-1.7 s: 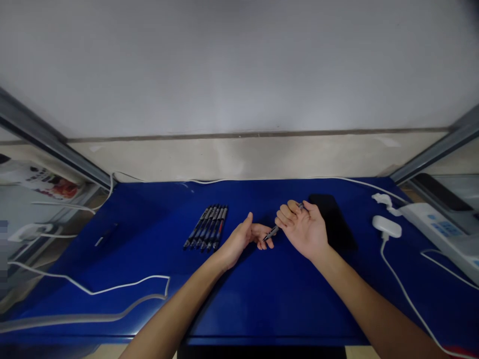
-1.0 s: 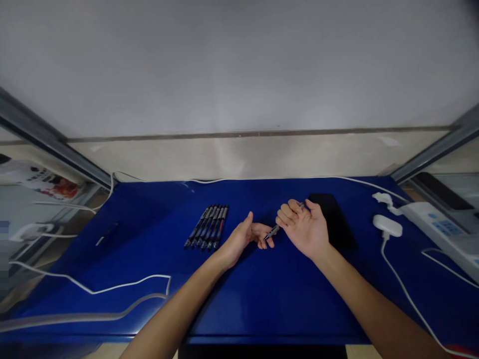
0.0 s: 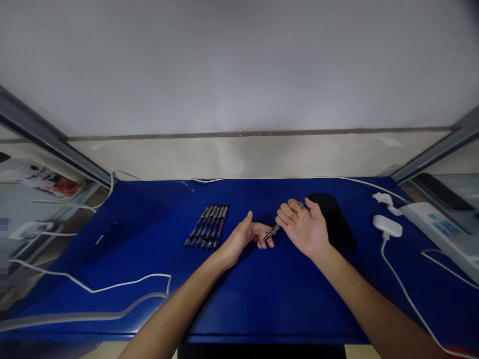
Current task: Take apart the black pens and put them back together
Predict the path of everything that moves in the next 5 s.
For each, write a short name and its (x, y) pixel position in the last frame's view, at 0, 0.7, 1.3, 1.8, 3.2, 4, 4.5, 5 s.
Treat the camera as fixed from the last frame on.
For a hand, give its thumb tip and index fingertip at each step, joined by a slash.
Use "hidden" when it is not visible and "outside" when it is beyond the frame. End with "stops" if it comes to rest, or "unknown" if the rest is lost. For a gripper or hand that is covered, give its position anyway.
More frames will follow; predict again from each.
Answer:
black pen: (283, 221) (276, 224) (252, 221) (239, 222) hidden hidden hidden hidden
bunch of black pens: (207, 226) (207, 226) (215, 225) (216, 215) (258, 215) stops
left hand: (252, 211)/(276, 236) (268, 222)/(276, 237) (217, 197)/(217, 194) (223, 211)/(204, 204) (262, 226)/(260, 203) (225, 191)/(243, 184) (217, 192)/(240, 184) (241, 199)/(239, 206)
right hand: (302, 199)/(304, 214) (298, 195)/(293, 210) (258, 231)/(248, 220) (242, 245)/(234, 224) (285, 200)/(274, 200) (295, 187)/(271, 185) (297, 188)/(273, 185) (286, 192)/(281, 202)

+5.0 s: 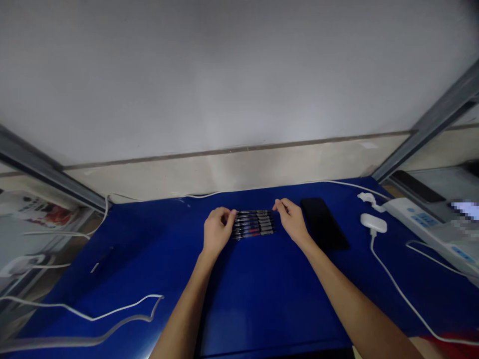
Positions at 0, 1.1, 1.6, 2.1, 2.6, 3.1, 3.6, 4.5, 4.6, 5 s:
left hand: (235, 211)/(234, 218) (247, 222)/(248, 220) (249, 222)/(248, 223) (248, 221)/(251, 218) (248, 222)/(251, 220) (251, 222)/(252, 217) (243, 218)/(243, 218) (232, 213)/(234, 218) (234, 214)/(235, 218) (248, 220)/(243, 223)
right hand: (277, 200)/(273, 210) (260, 219)/(252, 220) (256, 224)/(250, 224) (257, 221)/(257, 219) (259, 219)/(253, 211) (259, 219)/(255, 210) (267, 210)/(263, 208) (281, 207)/(282, 209) (280, 205)/(281, 209) (264, 210)/(266, 225)

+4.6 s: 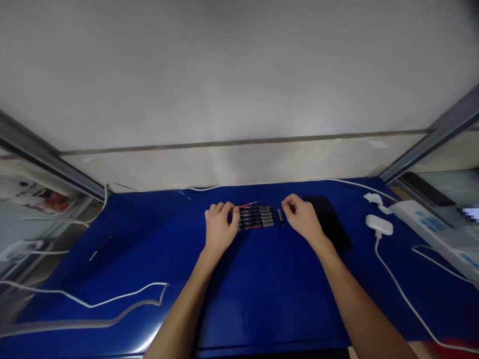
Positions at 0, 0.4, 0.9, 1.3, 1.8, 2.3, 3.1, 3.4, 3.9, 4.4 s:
red pen refill: (247, 204) (255, 214) stops
left hand: (236, 209)/(236, 213) (250, 216)/(245, 219) (240, 209)/(240, 215) stops
right hand: (283, 202)/(285, 206) (268, 207)/(269, 222) (268, 209)/(270, 218) (266, 211)/(266, 214) (268, 208)/(267, 215) (268, 208)/(268, 219) (268, 207)/(268, 217) (267, 209)/(265, 211) stops

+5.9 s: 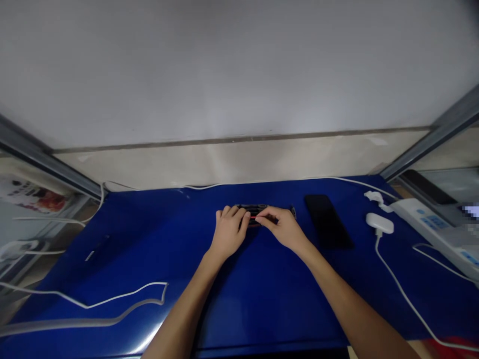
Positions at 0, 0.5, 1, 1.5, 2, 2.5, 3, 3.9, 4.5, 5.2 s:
left hand: (249, 214)/(248, 220) (237, 207)/(238, 214) (239, 208)/(239, 214) (248, 213)/(247, 215) (255, 218)/(257, 212) (255, 221)/(255, 213) (257, 223)/(257, 217) (255, 221)/(259, 215) (253, 218)/(255, 214) (247, 211)/(248, 210)
right hand: (256, 217)/(256, 220) (291, 208)/(298, 214) (274, 205)/(271, 200) (264, 213)/(257, 210) (260, 214)/(263, 220) (263, 213)/(263, 224) (263, 212)/(267, 230) (260, 215)/(263, 222) (261, 215)/(259, 221) (261, 214)/(257, 209)

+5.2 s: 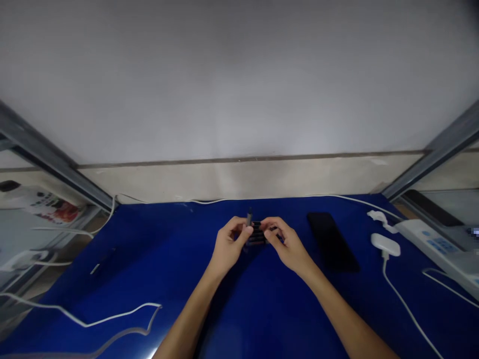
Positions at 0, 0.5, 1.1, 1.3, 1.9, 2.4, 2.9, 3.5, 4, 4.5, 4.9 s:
black pen: (249, 227) (263, 222) (285, 233) (283, 236) (285, 236) (286, 235) (281, 238) stops
left hand: (252, 228)/(252, 227) (251, 226)/(252, 225) (277, 247)/(277, 246) (260, 230)/(278, 244) (254, 227)/(280, 246) (256, 227)/(281, 246) (255, 228)/(282, 249) stops
right hand: (265, 231)/(261, 226) (283, 216)/(279, 215) (306, 210)/(300, 230) (301, 212)/(301, 229) (303, 214)/(303, 227) (303, 216)/(305, 228) (298, 217)/(302, 230) (295, 216)/(299, 229) (298, 216)/(301, 229) (295, 217)/(299, 229) (293, 217)/(298, 230)

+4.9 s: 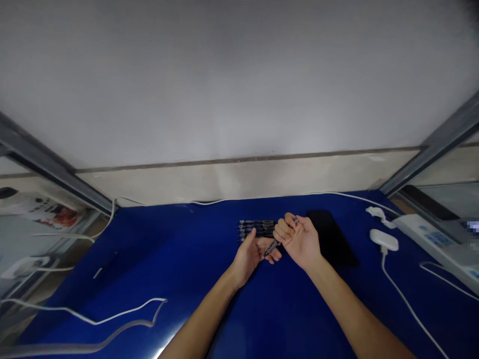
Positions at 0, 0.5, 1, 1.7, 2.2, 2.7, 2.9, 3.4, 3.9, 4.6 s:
black pen: (281, 237) (282, 236) (282, 235) (282, 236) (283, 235) (283, 237) (283, 237) (281, 238) (278, 234) (236, 233)
left hand: (254, 226)/(281, 248) (254, 227)/(281, 246) (254, 227)/(280, 246) (255, 227)/(279, 247) (255, 227)/(280, 246) (256, 228)/(280, 245) (257, 229)/(279, 245) (262, 232)/(279, 246) (271, 240)/(277, 240) (235, 217)/(244, 217)
right hand: (294, 215)/(298, 228) (298, 214)/(302, 225) (299, 213)/(302, 226) (297, 214)/(300, 226) (299, 215)/(301, 226) (298, 213)/(300, 223) (300, 211)/(300, 224) (302, 209)/(298, 225) (297, 208)/(292, 221) (251, 245)/(255, 260)

